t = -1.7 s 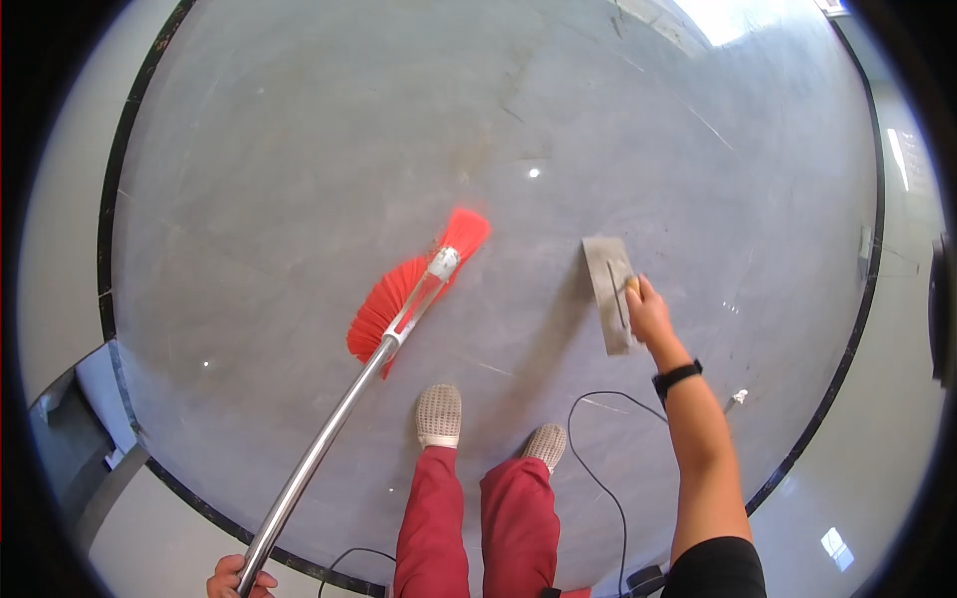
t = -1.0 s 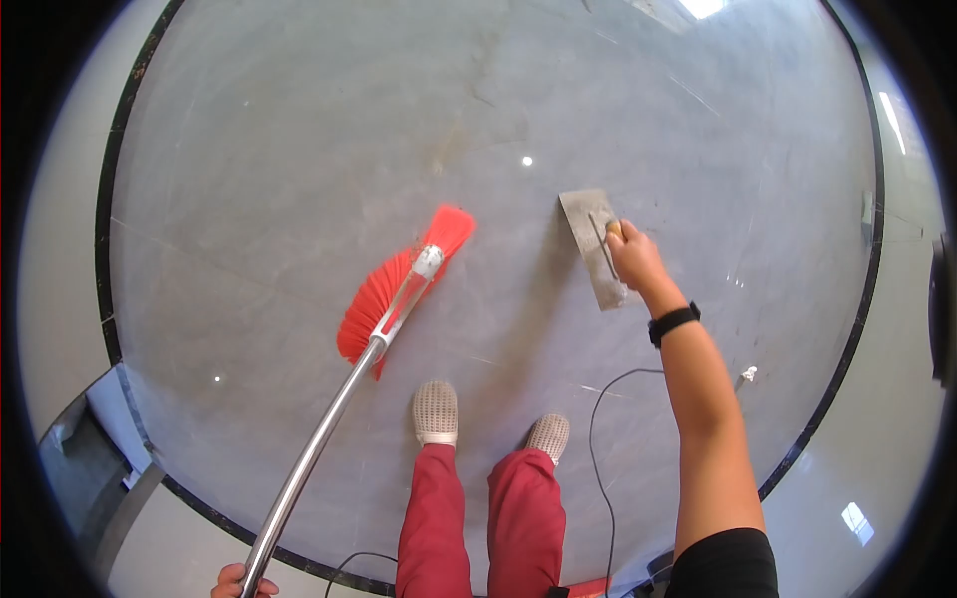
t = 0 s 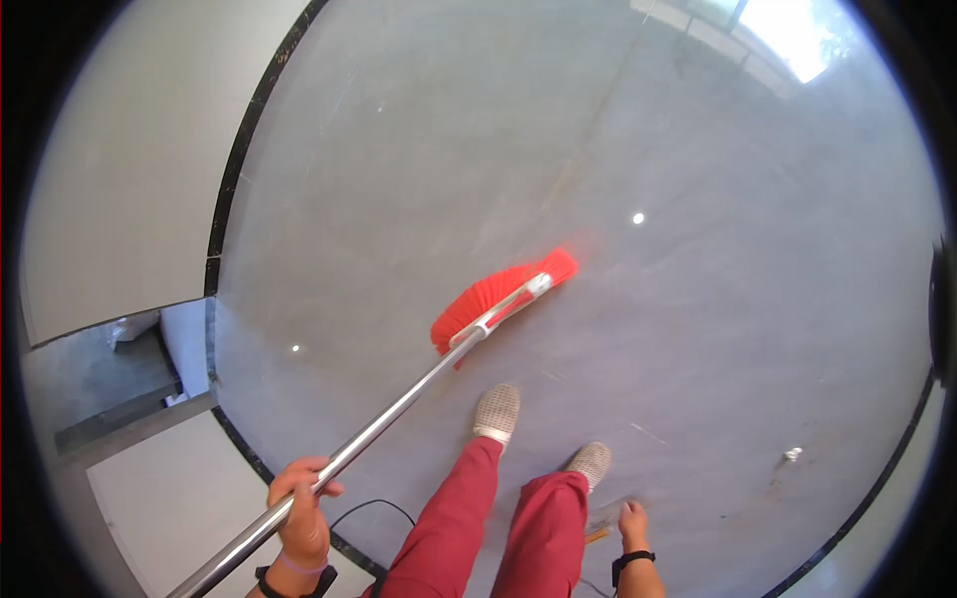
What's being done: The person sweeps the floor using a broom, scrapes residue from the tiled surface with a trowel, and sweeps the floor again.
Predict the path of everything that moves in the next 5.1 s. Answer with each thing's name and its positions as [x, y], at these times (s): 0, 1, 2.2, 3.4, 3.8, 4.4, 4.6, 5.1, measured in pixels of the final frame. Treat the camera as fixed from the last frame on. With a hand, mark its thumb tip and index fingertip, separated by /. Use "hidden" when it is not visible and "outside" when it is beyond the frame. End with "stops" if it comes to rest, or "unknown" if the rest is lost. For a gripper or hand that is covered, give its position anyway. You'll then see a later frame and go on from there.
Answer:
red broom with metal handle: [456, 351] outside hidden hidden hidden hidden hidden hidden
left hand: [303, 485]/[311, 479] outside unknown

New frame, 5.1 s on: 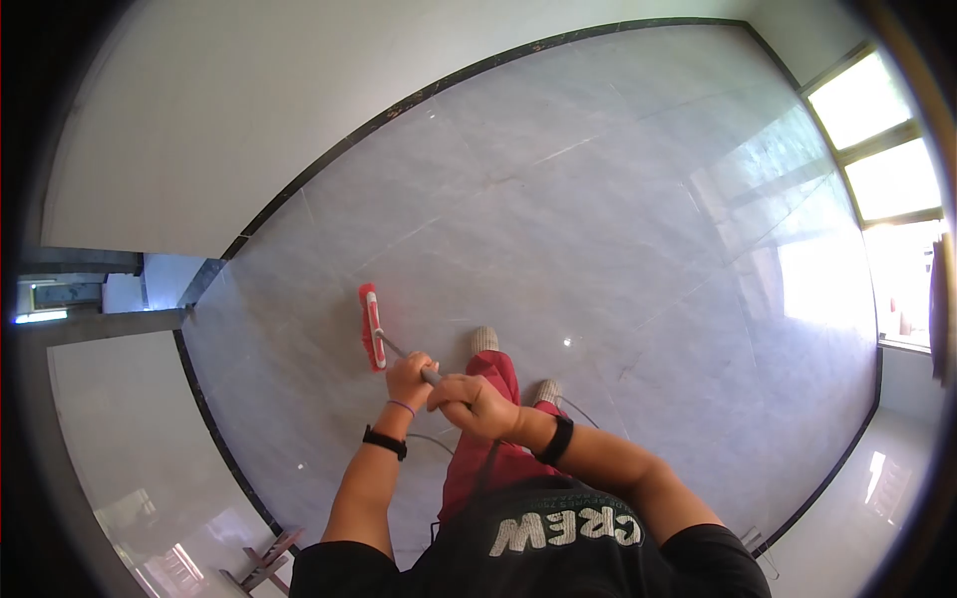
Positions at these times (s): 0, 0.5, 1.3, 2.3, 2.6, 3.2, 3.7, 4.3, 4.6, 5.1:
red broom with metal handle: [392, 345] [488, 226] [314, 194] [287, 96] [338, 51] [375, 2] outside outside [501, 77] [497, 93]
left hand: [436, 365]/[428, 370] [540, 287]/[530, 284] [369, 227]/[362, 230] [331, 127]/[323, 134] [380, 78]/[375, 81] [421, 36]/[416, 37] [477, 38]/[474, 35] [395, 76]/[392, 80] [371, 107]/[370, 108] [375, 122]/[372, 121]
right hand: [453, 408]/[440, 410] [453, 315]/[432, 308] [341, 206]/[324, 202] [305, 74]/[294, 75] [344, 26]/[334, 28] outside outside outside [510, 70]/[521, 82] [487, 62]/[489, 65]

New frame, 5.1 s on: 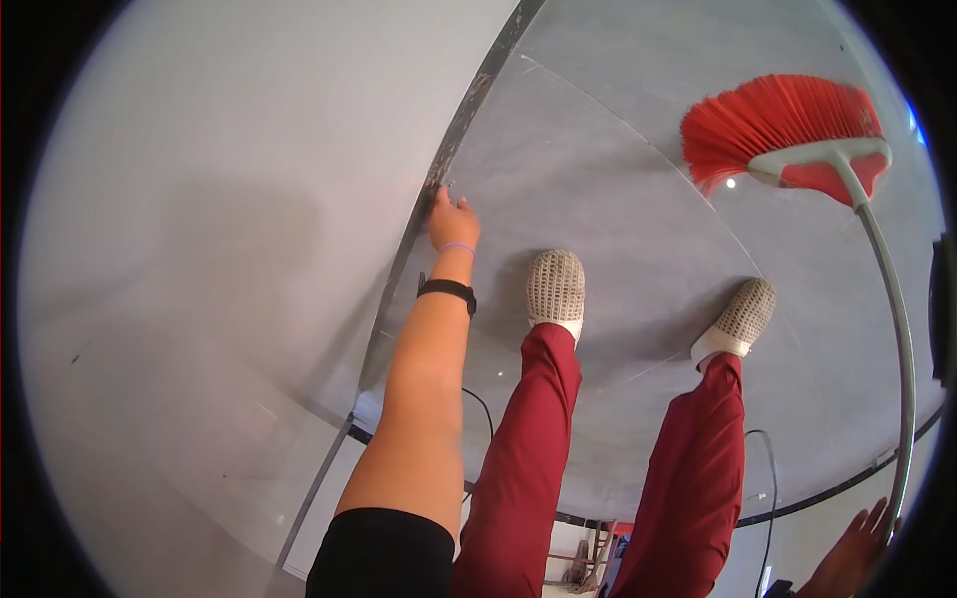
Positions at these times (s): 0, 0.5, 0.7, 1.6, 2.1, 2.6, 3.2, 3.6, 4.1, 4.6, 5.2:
red broom with metal handle: [876, 239] [874, 222] [872, 221] [873, 227] [875, 244] [895, 285] outside [671, 511] [711, 569] outside [638, 553]
metal trowel with yellow handle: hidden hidden hidden hidden hidden hidden [677, 501] [677, 501] [677, 501] [677, 501] [694, 469]
left hand: [460, 200]/[446, 189] [458, 190]/[447, 187] [452, 190]/[442, 192] [448, 182]/[447, 194] [458, 218]/[459, 216] [488, 395]/[484, 393] outside [508, 566]/[490, 567] [595, 593]/[585, 587] [652, 576]/[652, 574] [638, 564]/[634, 563]

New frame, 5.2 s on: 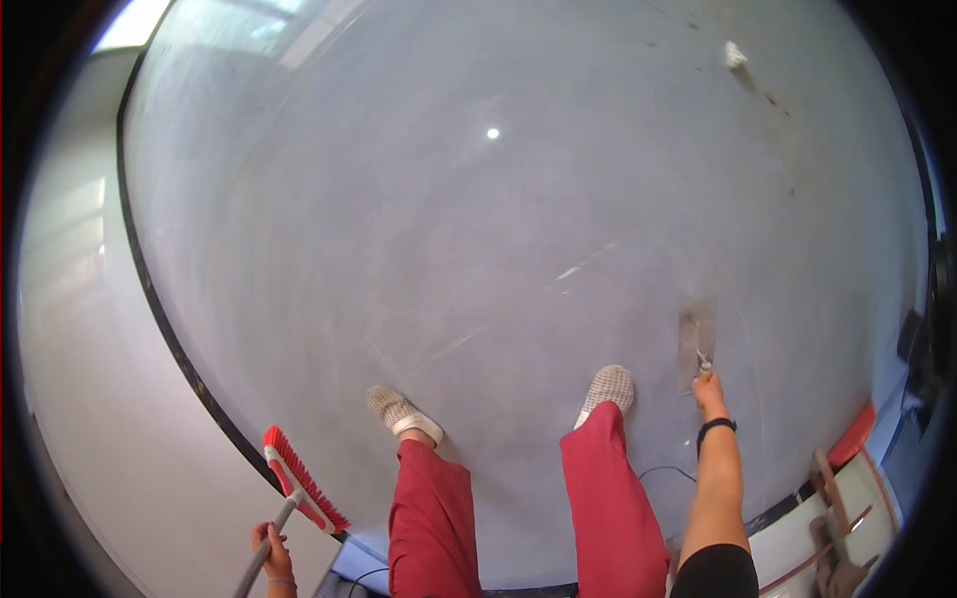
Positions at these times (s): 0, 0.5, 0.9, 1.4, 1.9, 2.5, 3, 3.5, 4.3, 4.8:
red broom with metal handle: [281, 519] [257, 520] [237, 539] [234, 551] [234, 543] [253, 528] [256, 529] [260, 534] [262, 532] [255, 523]
metal trowel with yellow handle: [697, 348] [600, 330] [293, 291] [207, 400] [229, 425] [249, 422] [252, 429] [256, 440] [253, 430] [243, 417]
left hand: [272, 527]/[269, 526] [250, 525]/[251, 525] [240, 556]/[239, 556] [240, 566]/[239, 565] [234, 556]/[240, 552] [252, 560]/[255, 557] [252, 562]/[256, 559] [257, 566]/[260, 565] [257, 565]/[260, 563] [251, 562]/[255, 557]
right hand: [694, 380]/[707, 374] [633, 345]/[647, 341] [299, 302]/[311, 292] [198, 409]/[207, 397] [221, 434]/[224, 422] [239, 432]/[243, 424] [242, 438]/[245, 433] [247, 451]/[251, 445] [242, 440]/[246, 435] [236, 428]/[239, 421]

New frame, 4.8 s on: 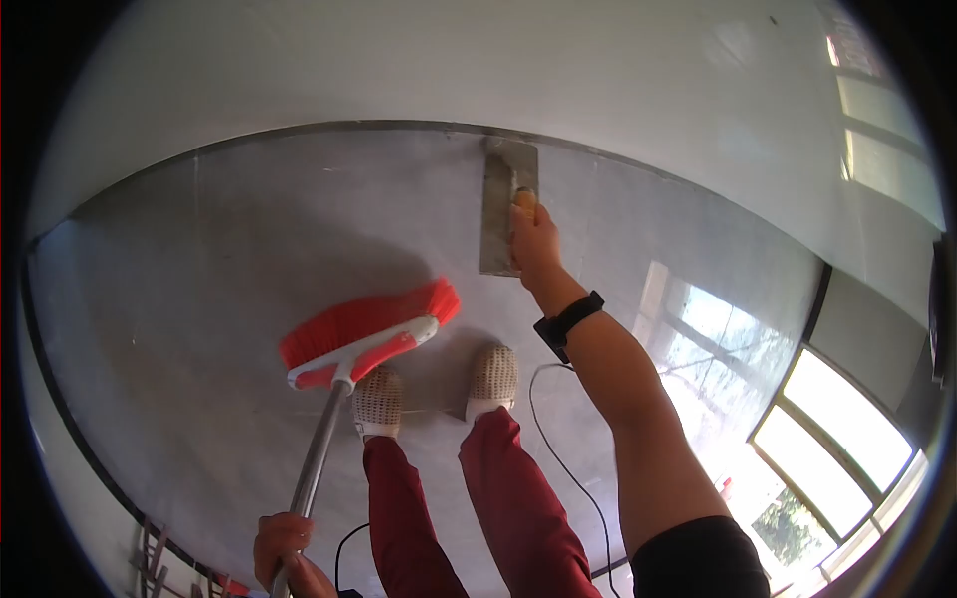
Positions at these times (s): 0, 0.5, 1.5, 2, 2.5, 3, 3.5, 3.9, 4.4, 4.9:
red broom with metal handle: [333, 407] [351, 425] [361, 392] [350, 401] [352, 402] [312, 412] [365, 407] [379, 480] hidden hidden
metal trowel with yellow handle: [508, 206] [561, 318] [701, 232] [690, 262] [719, 249] [663, 289] [416, 238] [286, 228] stops
left hand: [289, 555]/[301, 540] [298, 553]/[307, 543] [270, 508]/[278, 496] [242, 490]/[265, 498] [256, 498]/[265, 471] [213, 506]/[229, 509] [300, 484]/[308, 483] [345, 541]/[341, 527] unknown
right hand: [516, 212]/[515, 211] [564, 331]/[560, 329] [705, 230]/[698, 239] [691, 270]/[683, 273] [720, 245]/[717, 263] [663, 311]/[659, 301] [445, 270]/[439, 249] [507, 471]/[500, 417] unknown

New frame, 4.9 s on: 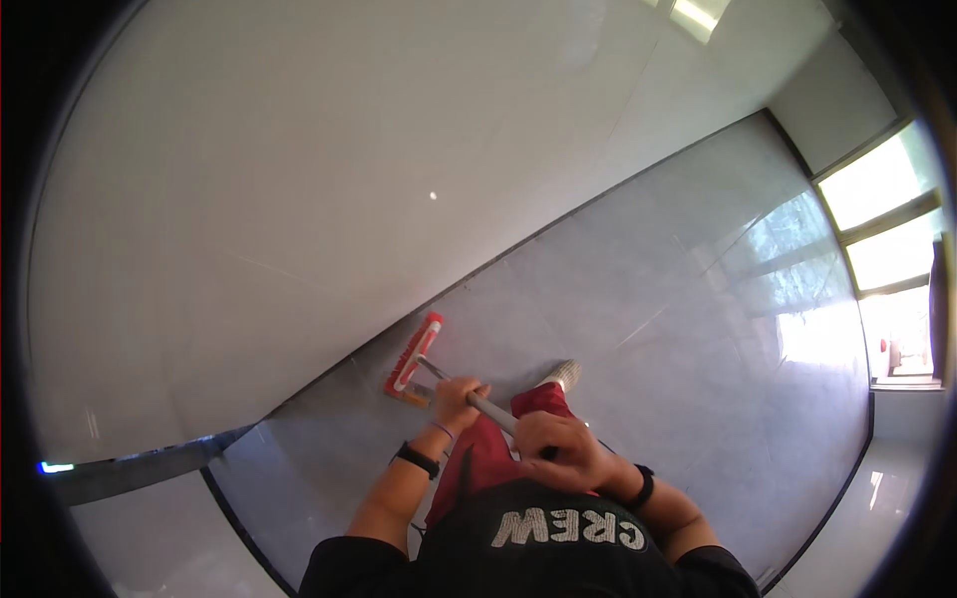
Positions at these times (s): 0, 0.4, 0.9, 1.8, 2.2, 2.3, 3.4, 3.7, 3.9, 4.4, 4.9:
red broom with metal handle: [440, 374] [524, 293] [573, 278] [662, 228] [675, 178] [685, 173] [774, 196] [750, 194] [728, 221] [802, 277] [771, 183]
left hand: [489, 389]/[477, 394] [551, 330]/[542, 334] [598, 334]/[585, 337] [670, 293]/[661, 292] [678, 238]/[670, 237] [688, 234]/[681, 231] [768, 254]/[762, 250] [735, 263]/[731, 254] [707, 276]/[700, 271] [782, 323]/[777, 319] [765, 242]/[760, 234]
right hand: [521, 459]/[531, 454] [588, 355]/[606, 362] [681, 334]/[688, 332] [758, 281]/[752, 269] [739, 210]/[736, 201] [746, 205]/[743, 195] [809, 201]/[809, 192] [812, 248]/[812, 240] [781, 272]/[781, 266] [826, 303]/[827, 296] [829, 220]/[829, 214]

